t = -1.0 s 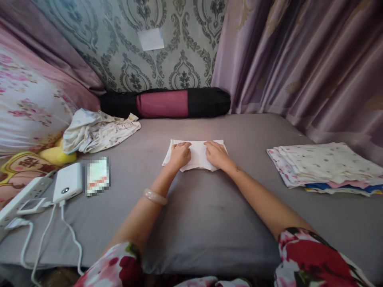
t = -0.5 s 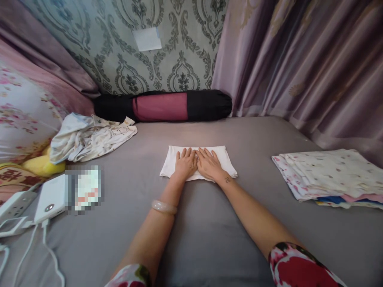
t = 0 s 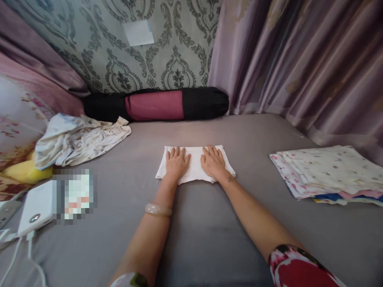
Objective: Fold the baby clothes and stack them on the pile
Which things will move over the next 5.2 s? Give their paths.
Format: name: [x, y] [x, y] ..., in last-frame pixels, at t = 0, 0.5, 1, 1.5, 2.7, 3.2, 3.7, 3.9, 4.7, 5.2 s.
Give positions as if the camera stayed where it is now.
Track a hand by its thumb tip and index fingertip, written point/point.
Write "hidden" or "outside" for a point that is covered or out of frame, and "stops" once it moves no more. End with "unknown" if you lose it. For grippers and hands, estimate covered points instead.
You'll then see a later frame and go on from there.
left hand: [189, 155]/[185, 149] [179, 155]/[174, 150] [191, 157]/[185, 150] [193, 161]/[188, 152] [186, 157]/[181, 150] [186, 158]/[181, 152] [190, 160]/[187, 152] [190, 159]/[187, 152] [167, 157]/[168, 152] [160, 156]/[164, 151]
right hand: [203, 156]/[204, 148] [212, 153]/[217, 147] [198, 160]/[201, 151] [197, 162]/[199, 152] [203, 156]/[206, 148] unknown

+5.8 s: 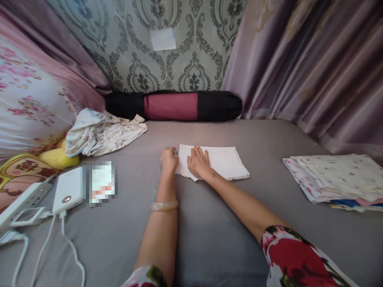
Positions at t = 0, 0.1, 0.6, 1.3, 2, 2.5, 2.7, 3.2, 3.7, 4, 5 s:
left hand: [172, 155]/[176, 149] [171, 154]/[174, 149] [169, 153]/[172, 148] [171, 152]/[172, 147] [186, 158]/[191, 149] [191, 155]/[194, 148] [199, 156]/[198, 151] [200, 156]/[199, 149] [203, 158]/[200, 152] [202, 157]/[200, 149] [191, 154]/[185, 149]
right hand: [188, 157]/[191, 149] [185, 157]/[187, 148] [179, 155]/[180, 147] [176, 162]/[178, 153] [190, 158]/[190, 149] [200, 157]/[200, 148] [202, 159]/[201, 150] [210, 156]/[209, 148] [211, 158]/[211, 150] [217, 154]/[218, 147] [224, 152]/[231, 148]

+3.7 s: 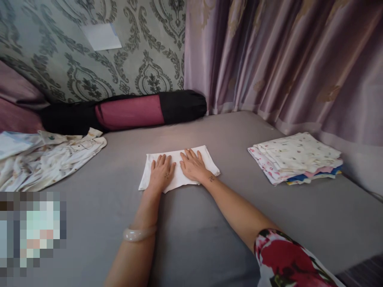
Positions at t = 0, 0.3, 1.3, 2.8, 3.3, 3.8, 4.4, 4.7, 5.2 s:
plain white folded baby garment: [178, 167] [178, 167] [178, 167] [180, 172] [221, 160] [295, 146] [318, 147] [311, 149] [307, 150]
left hand: [173, 164]/[170, 157] [172, 162]/[169, 155] [159, 162]/[153, 157] unknown
right hand: [181, 162]/[181, 153] [186, 157]/[187, 149] [194, 153]/[201, 147] [205, 158]/[205, 158] [242, 142]/[241, 144] [305, 125]/[311, 130] [322, 124]/[329, 125] [324, 131]/[324, 129] [325, 140]/[319, 139]

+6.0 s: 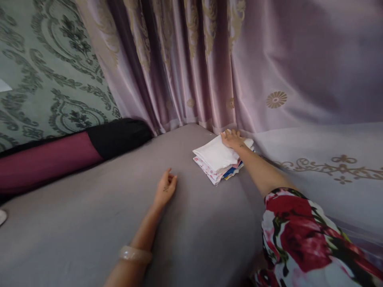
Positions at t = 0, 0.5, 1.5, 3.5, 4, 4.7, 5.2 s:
left hand: [175, 176]/[173, 168] [118, 201]/[115, 196] [118, 201]/[117, 195] outside outside unknown
right hand: [223, 133]/[226, 132] [221, 136]/[226, 135] [206, 155]/[211, 147] [130, 194]/[134, 183] stops

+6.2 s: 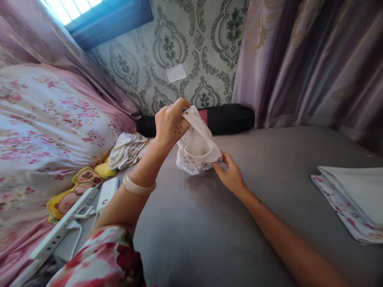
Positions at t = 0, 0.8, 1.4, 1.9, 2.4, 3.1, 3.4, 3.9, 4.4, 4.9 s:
white cow-print baby shirt with dotted sleeves: [197, 148] [217, 168] [221, 173] [219, 180] [219, 175] [226, 175] stops
left hand: [185, 114]/[187, 107] [193, 156]/[199, 148] [216, 153]/[218, 155] [224, 157]/[224, 164] [197, 150]/[200, 157] [209, 176]/[207, 165] [206, 177]/[206, 169] [200, 167]/[204, 167] [209, 179]/[206, 160] [206, 168]/[204, 168]
right hand: [215, 163]/[217, 151] [239, 147]/[239, 152] [244, 155]/[244, 161] [229, 162]/[224, 158] [231, 157]/[230, 161] [241, 155]/[242, 158] [243, 154]/[244, 156] stops

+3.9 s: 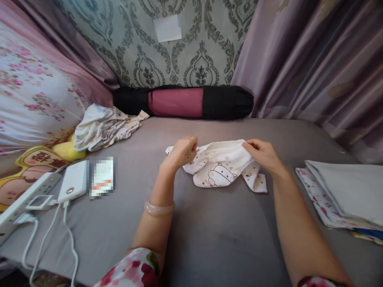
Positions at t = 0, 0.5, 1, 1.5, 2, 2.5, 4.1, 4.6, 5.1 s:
white cow-print baby shirt with dotted sleeves: [220, 163] [221, 163] [220, 163] [222, 165] [222, 165] [224, 165] [208, 143] [211, 147] [211, 133]
left hand: [193, 154]/[196, 155] [201, 168]/[199, 147] [198, 156]/[196, 155] [203, 168]/[207, 172] [206, 164]/[208, 163] [203, 157]/[201, 157] [163, 116]/[159, 120] [182, 108]/[174, 112] unknown
right hand: [242, 143]/[242, 146] [243, 144]/[242, 146] [243, 144]/[243, 146] [245, 143]/[244, 146] [244, 143]/[243, 146] [245, 144]/[243, 146] [275, 113]/[262, 118] [261, 111]/[258, 116] [264, 105]/[258, 109]

